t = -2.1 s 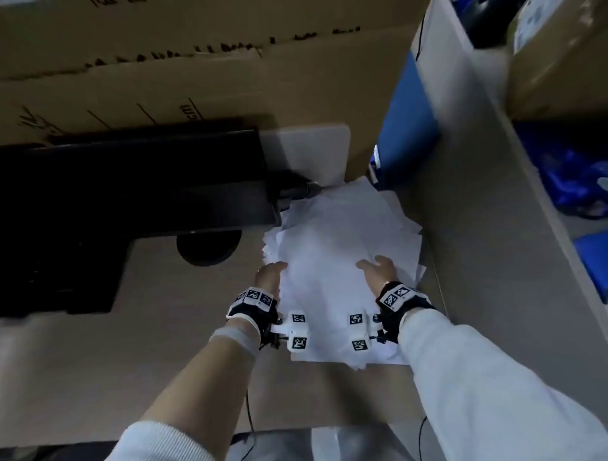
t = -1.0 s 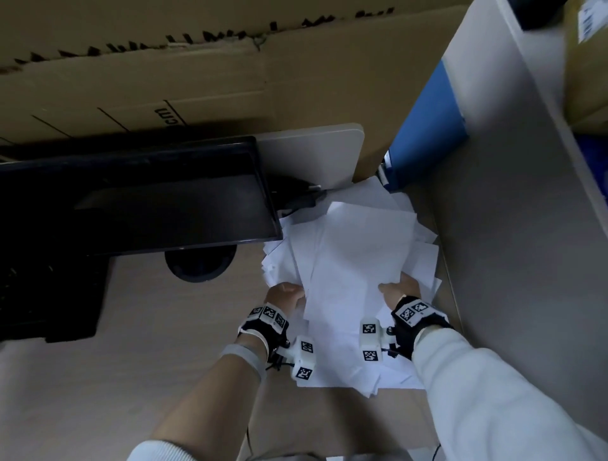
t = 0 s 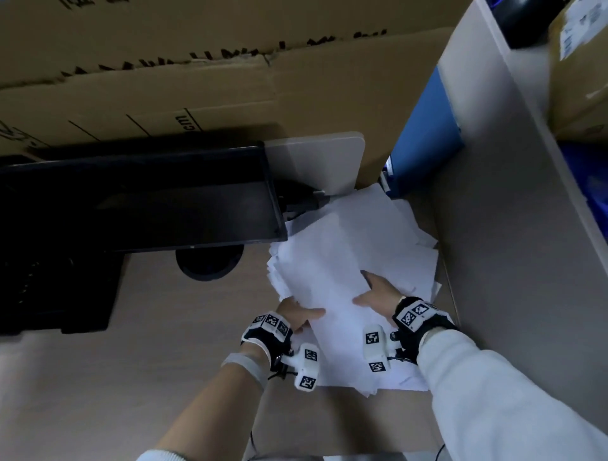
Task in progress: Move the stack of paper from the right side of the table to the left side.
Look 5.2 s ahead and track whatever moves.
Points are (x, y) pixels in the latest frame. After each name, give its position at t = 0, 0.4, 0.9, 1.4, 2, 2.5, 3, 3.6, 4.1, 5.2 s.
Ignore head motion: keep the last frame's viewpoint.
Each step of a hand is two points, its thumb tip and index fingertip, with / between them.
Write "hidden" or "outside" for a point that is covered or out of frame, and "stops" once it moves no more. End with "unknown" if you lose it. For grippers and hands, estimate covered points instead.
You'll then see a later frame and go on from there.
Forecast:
stack of white paper: (334, 290) (335, 286) (337, 295) (394, 316) (424, 315) (399, 307) (406, 295) (407, 256) (305, 302) (268, 347)
left hand: (324, 312)/(312, 314) (312, 285)/(300, 291) (316, 297)/(308, 302) (364, 315)/(345, 311) (351, 301)/(337, 273) (343, 311)/(341, 287) (352, 308)/(346, 299) (366, 295)/(339, 270) (256, 314)/(254, 311) (233, 375)/(231, 373)
right hand: (358, 300)/(355, 280) (355, 266)/(378, 247) (372, 298)/(377, 292) (417, 324)/(442, 318) (470, 336)/(465, 313) (427, 310)/(446, 316) (449, 307)/(446, 315) (456, 277)/(448, 282) (359, 312)/(355, 308) (308, 344)/(337, 318)

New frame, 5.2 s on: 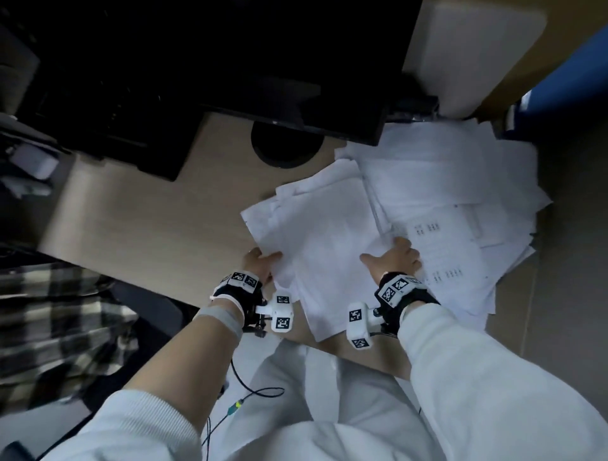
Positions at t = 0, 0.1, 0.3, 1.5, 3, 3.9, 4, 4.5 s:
stack of white paper: (321, 245) (324, 246) (327, 245) (300, 236) (361, 235) (420, 243) (419, 242) (428, 259)
left hand: (281, 256)/(279, 255) (283, 254)/(285, 258) (279, 245)/(283, 248) (239, 235)/(239, 236) (317, 247)/(312, 231) (378, 230)/(345, 215) (376, 228)/(345, 213) (354, 182)/(348, 187)
right hand: (361, 257)/(398, 246) (359, 254)/(394, 243) (359, 257)/(384, 257) (315, 268)/(336, 269) (371, 274)/(387, 270) (445, 246)/(465, 250) (444, 252)/(476, 256) (447, 274)/(461, 284)

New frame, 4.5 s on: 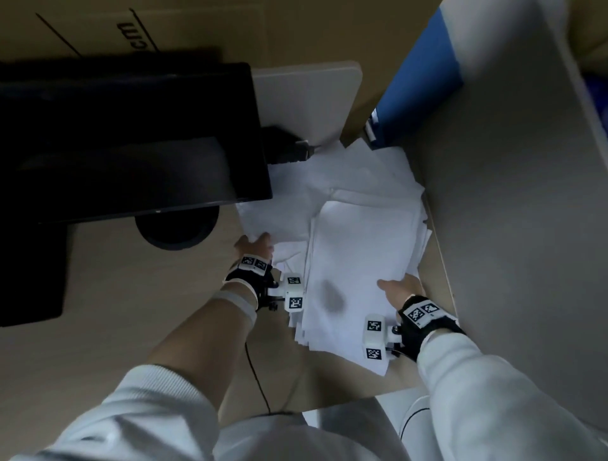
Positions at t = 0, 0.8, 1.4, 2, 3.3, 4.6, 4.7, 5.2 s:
stack of white paper: (359, 276) (339, 271) (366, 272) (376, 268) (425, 240) (331, 277) (329, 274) (335, 268)
left hand: (266, 235)/(262, 240) (301, 307)/(297, 305) (321, 295)/(301, 307) (336, 271)/(321, 292) (326, 325)/(328, 316) (301, 274)/(290, 274) (304, 271)/(279, 267) (309, 268)/(288, 264)
right hand: (379, 283)/(393, 284) (368, 298)/(365, 296) (405, 292)/(410, 286) (389, 285)/(401, 287) (441, 275)/(443, 265) (357, 277)/(371, 267) (345, 275)/(372, 266) (364, 266)/(378, 268)

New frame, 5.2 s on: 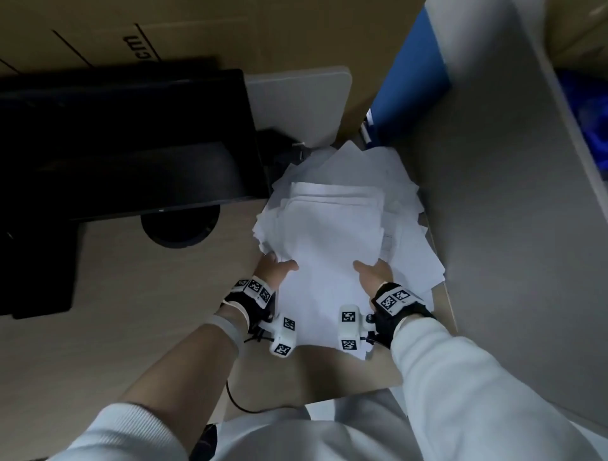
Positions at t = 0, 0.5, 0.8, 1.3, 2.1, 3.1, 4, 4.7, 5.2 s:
stack of white paper: (328, 264) (353, 272) (394, 272) (377, 271) (356, 272) (343, 251) (294, 306) (227, 264) (178, 306)
left hand: (302, 263)/(284, 261) (332, 267)/(306, 264) (357, 253)/(349, 248) (348, 267)/(330, 253) (343, 289)/(326, 297) (329, 272)/(314, 289) (253, 311)/(252, 318) (217, 325)/(210, 319) (134, 333)/(104, 320)
right hand: (356, 262)/(371, 265) (377, 272)/(384, 271) (413, 279)/(420, 283) (397, 285)/(403, 287) (379, 260)/(382, 258) (378, 226)/(376, 226) (327, 299)/(341, 286) (281, 283)/(287, 281) (214, 293)/(220, 273)

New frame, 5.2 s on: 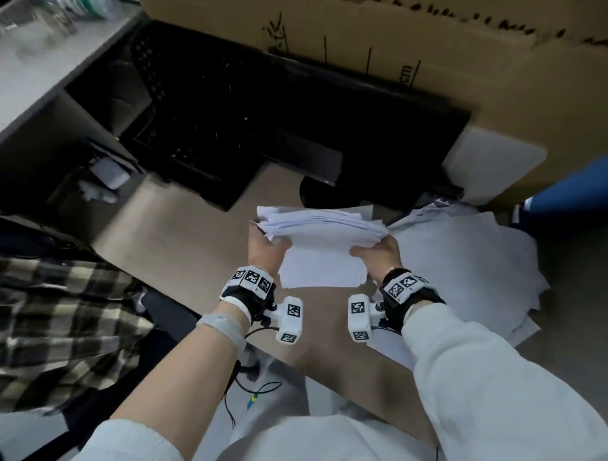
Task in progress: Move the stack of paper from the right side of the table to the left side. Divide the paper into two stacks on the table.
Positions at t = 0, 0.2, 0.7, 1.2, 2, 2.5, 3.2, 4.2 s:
stack of white paper: (321, 245) (315, 234) (307, 196) (305, 182) (304, 176) (308, 180) (292, 210) (286, 258)
left hand: (286, 243)/(274, 224) (284, 216)/(275, 210) (280, 181)/(261, 175) (271, 167)/(269, 156) (284, 158)/(281, 153) (280, 144)/(267, 137) (274, 196)/(272, 198) (249, 253)/(251, 261)
right hand: (350, 252)/(360, 242) (339, 233)/(349, 235) (329, 198)/(367, 197) (325, 184)/(335, 191) (347, 156)/(348, 152) (338, 179)/(346, 180) (325, 216)/(347, 198) (322, 258)/(320, 274)

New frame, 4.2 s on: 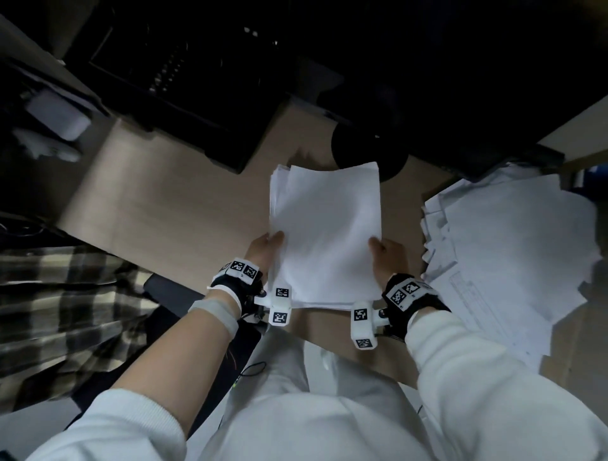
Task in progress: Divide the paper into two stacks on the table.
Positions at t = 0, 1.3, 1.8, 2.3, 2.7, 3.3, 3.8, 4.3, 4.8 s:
stack of white paper: (326, 236) (320, 239) (325, 246) (334, 254) (286, 248) (161, 238) (64, 205) (4, 173) (77, 218)
white paper sheet: hidden hidden hidden hidden hidden (180, 226) (217, 220) (160, 189) (159, 180)
left hand: (281, 231)/(280, 238) (286, 253)/(282, 235) (281, 245)/(287, 239) (312, 272)/(297, 270) (248, 271)/(239, 269) (124, 269)/(122, 271) (51, 243)/(40, 238) outside (32, 250)/(28, 238)
right hand: (371, 236)/(370, 256) (353, 248)/(375, 229) (364, 249)/(366, 246) (385, 262)/(387, 265) (324, 272)/(333, 269) (243, 289)/(236, 291) (241, 246)/(248, 252) (183, 224)/(181, 230) (175, 217)/(186, 234)

